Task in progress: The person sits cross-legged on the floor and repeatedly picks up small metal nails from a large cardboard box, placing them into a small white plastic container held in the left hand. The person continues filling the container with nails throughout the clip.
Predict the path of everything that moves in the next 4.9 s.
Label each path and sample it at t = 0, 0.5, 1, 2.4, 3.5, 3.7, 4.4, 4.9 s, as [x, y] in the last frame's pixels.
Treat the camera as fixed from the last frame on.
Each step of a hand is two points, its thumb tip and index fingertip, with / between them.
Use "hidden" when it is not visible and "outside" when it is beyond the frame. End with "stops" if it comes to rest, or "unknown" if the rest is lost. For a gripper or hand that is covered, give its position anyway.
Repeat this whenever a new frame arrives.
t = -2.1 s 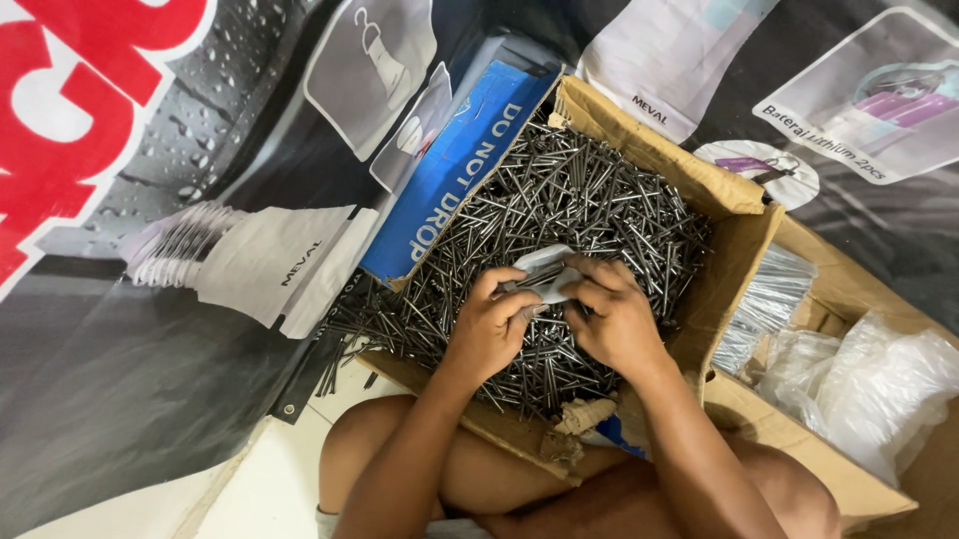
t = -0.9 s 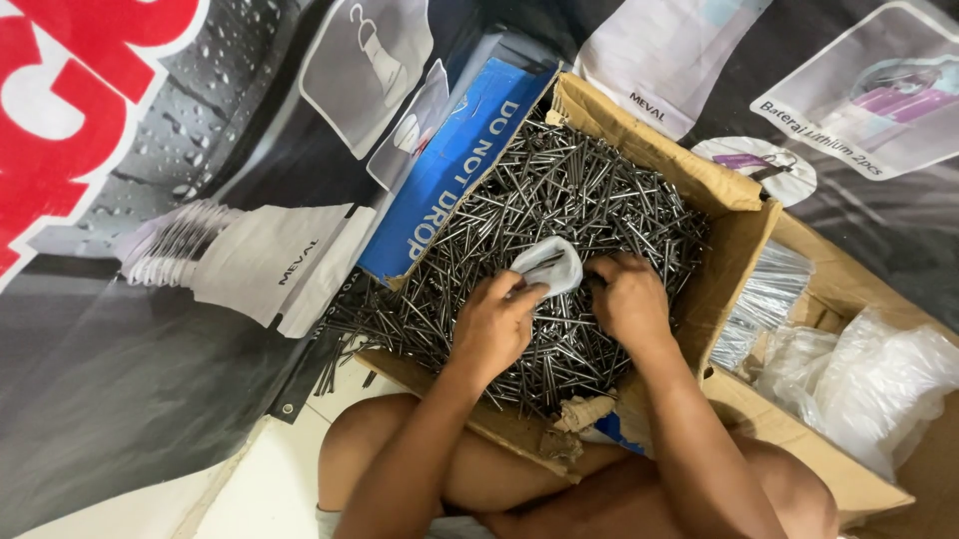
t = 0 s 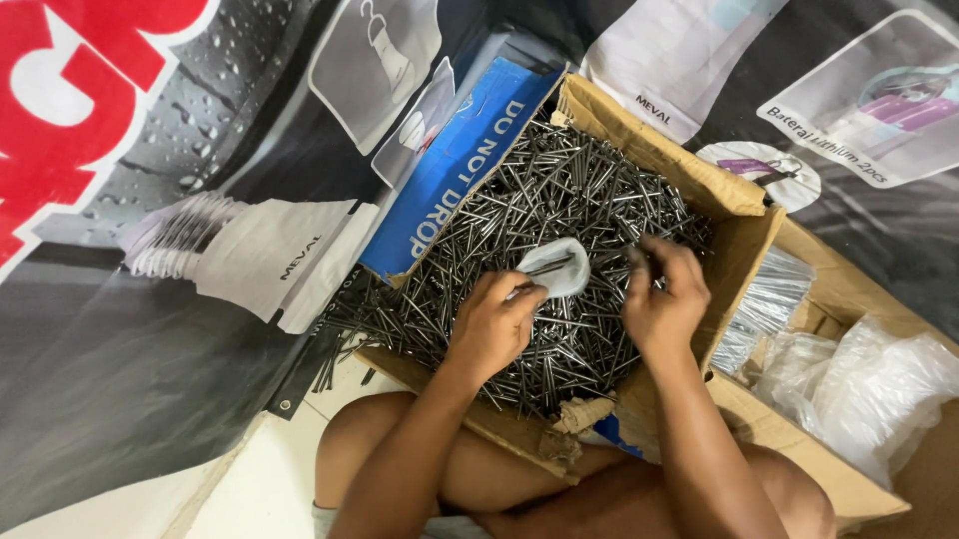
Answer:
small bunch of metal nails: [641, 252] [649, 252] [598, 272] [561, 277] hidden hidden hidden hidden
left hand: [532, 299]/[542, 296] [526, 301]/[541, 299] [532, 304]/[549, 307] [527, 284]/[522, 283] [535, 301]/[538, 283] [539, 299]/[542, 279] [539, 303]/[544, 297] [539, 301]/[548, 296]
right hand: [635, 250]/[640, 241] [649, 247]/[668, 238] [618, 275]/[633, 264] [595, 281]/[589, 274] [581, 282]/[591, 262] [582, 275]/[595, 259] [617, 279]/[613, 256] [597, 292]/[595, 279]

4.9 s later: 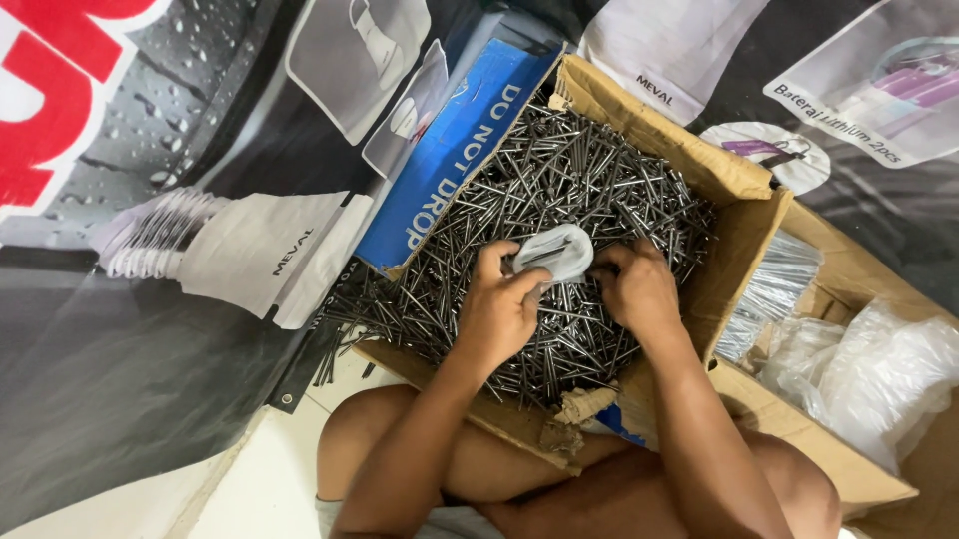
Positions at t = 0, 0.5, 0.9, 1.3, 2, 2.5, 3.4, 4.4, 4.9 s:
small white plastic bag: [556, 255] [564, 270] [557, 270] [557, 259] [552, 269] stops
small bunch of metal nails: hidden [619, 244] [608, 252] [622, 242] [551, 268] [549, 273] [544, 275] hidden hidden
left hand: [534, 287]/[543, 282] [533, 284]/[544, 284] [529, 295]/[535, 292] [525, 288]/[530, 287] [525, 296]/[533, 295] [520, 300]/[542, 302] [525, 301]/[544, 303] [538, 297]/[546, 293] [537, 272]/[524, 265]
right hand: [595, 277]/[593, 263] [614, 246]/[612, 239] [606, 267]/[600, 254] [619, 248]/[621, 237] [596, 278]/[575, 269] [611, 294]/[576, 275] [567, 277]/[568, 260] [578, 257]/[590, 249] [567, 275]/[577, 254]

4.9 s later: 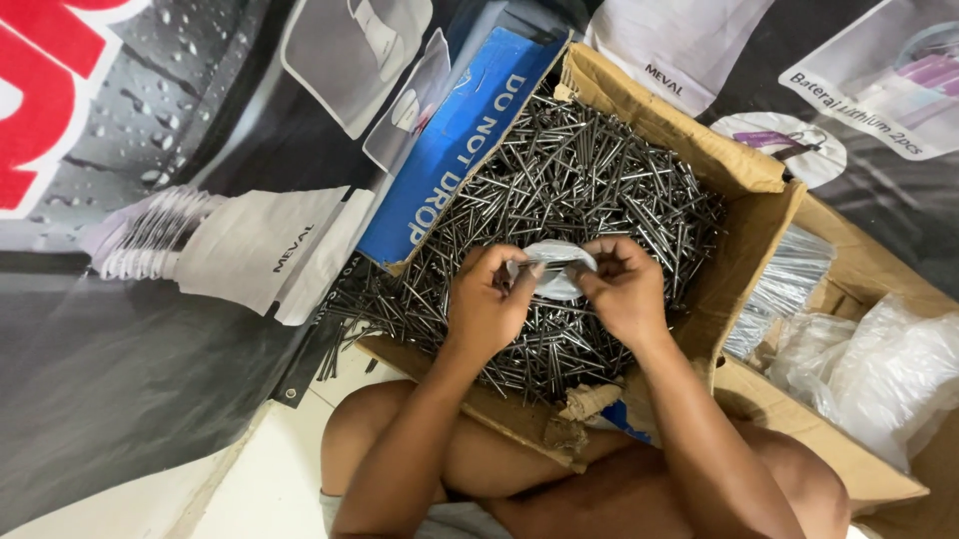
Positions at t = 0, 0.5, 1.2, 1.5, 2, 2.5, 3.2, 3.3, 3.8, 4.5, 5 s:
small bunch of metal nails: hidden hidden hidden hidden hidden hidden [650, 229] [650, 232] [592, 254] [552, 260] hidden
left hand: [540, 270]/[528, 263] [518, 277]/[517, 264] [540, 304]/[541, 297] [540, 298]/[534, 279] [539, 293]/[532, 275] [542, 290]/[532, 252] [536, 286]/[539, 281] [533, 287]/[538, 286] [532, 283]/[533, 284] stops
right hand: [572, 273]/[582, 251] [584, 277]/[586, 266] [586, 264]/[588, 253] [609, 262]/[602, 236] [614, 272]/[610, 254] [630, 291]/[620, 272] [647, 231]/[650, 227] [651, 240]/[651, 229] [643, 255]/[651, 244] [576, 262]/[577, 252] [577, 262]/[590, 240]

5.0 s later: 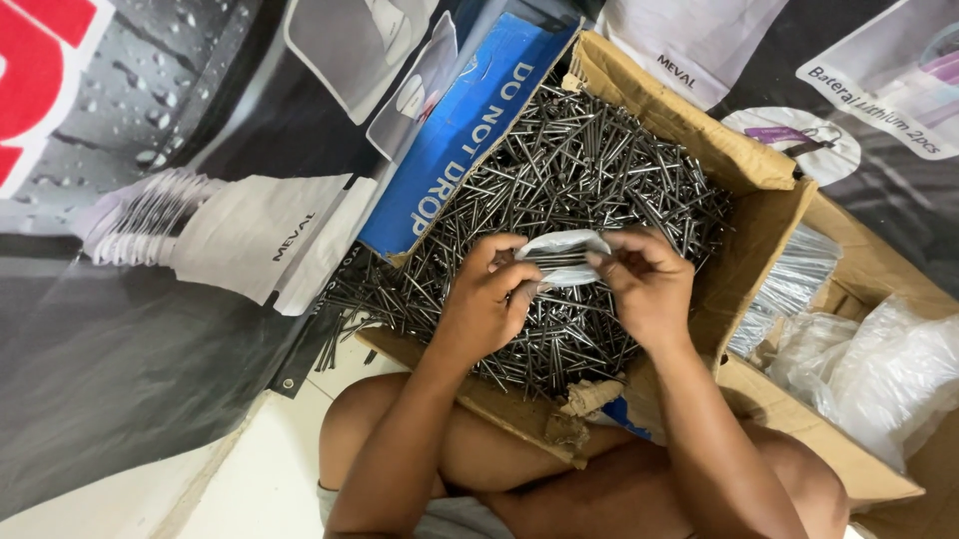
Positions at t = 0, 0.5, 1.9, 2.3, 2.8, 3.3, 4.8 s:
small bunch of metal nails: hidden hidden [618, 243] [611, 256] [619, 254] [588, 256] hidden
left hand: [534, 281]/[536, 280] [546, 291]/[558, 278] [537, 278]/[540, 274] [532, 283]/[537, 284] [531, 285]/[536, 285] [531, 285]/[536, 285] [538, 294]/[544, 293]
right hand: [583, 259]/[597, 238] [599, 259]/[608, 238] [612, 244]/[615, 236] [606, 260]/[600, 243] [608, 250]/[602, 251] [628, 258]/[620, 249] [588, 263]/[597, 247]

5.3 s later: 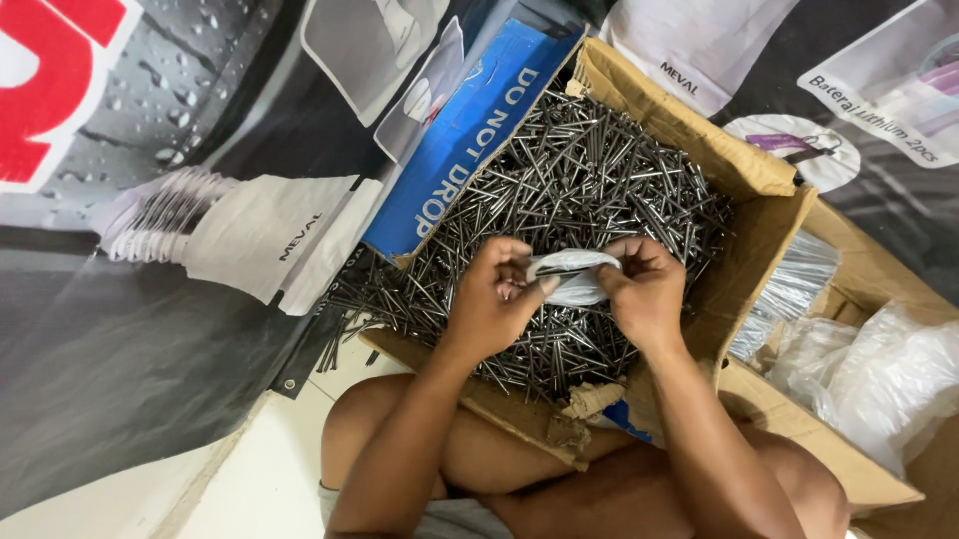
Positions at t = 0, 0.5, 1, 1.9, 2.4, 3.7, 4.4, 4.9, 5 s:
small bunch of metal nails: hidden hidden hidden hidden hidden [632, 248] [572, 259] [560, 264] [559, 265]
left hand: [553, 286]/[528, 255] [530, 283]/[527, 275] [530, 272]/[525, 263] [542, 300]/[552, 295] [555, 299]/[553, 286] [543, 289]/[555, 284] stops

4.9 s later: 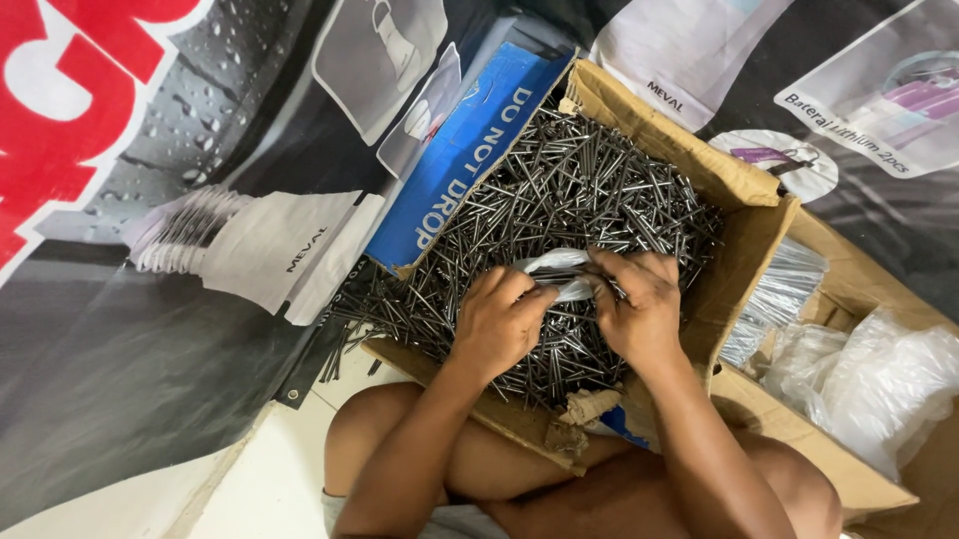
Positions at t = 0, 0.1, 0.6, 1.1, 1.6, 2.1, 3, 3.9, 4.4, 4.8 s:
small bunch of metal nails: hidden hidden hidden hidden hidden hidden [614, 250] [583, 270] [559, 273] [556, 271]
right hand: [590, 276]/[593, 254] [589, 275]/[593, 253] [588, 272]/[584, 255] [594, 268]/[599, 248] [618, 261]/[616, 239] [594, 275]/[593, 259] [606, 254]/[615, 223] [623, 272]/[611, 265] [586, 280]/[582, 271] [585, 279]/[577, 269]

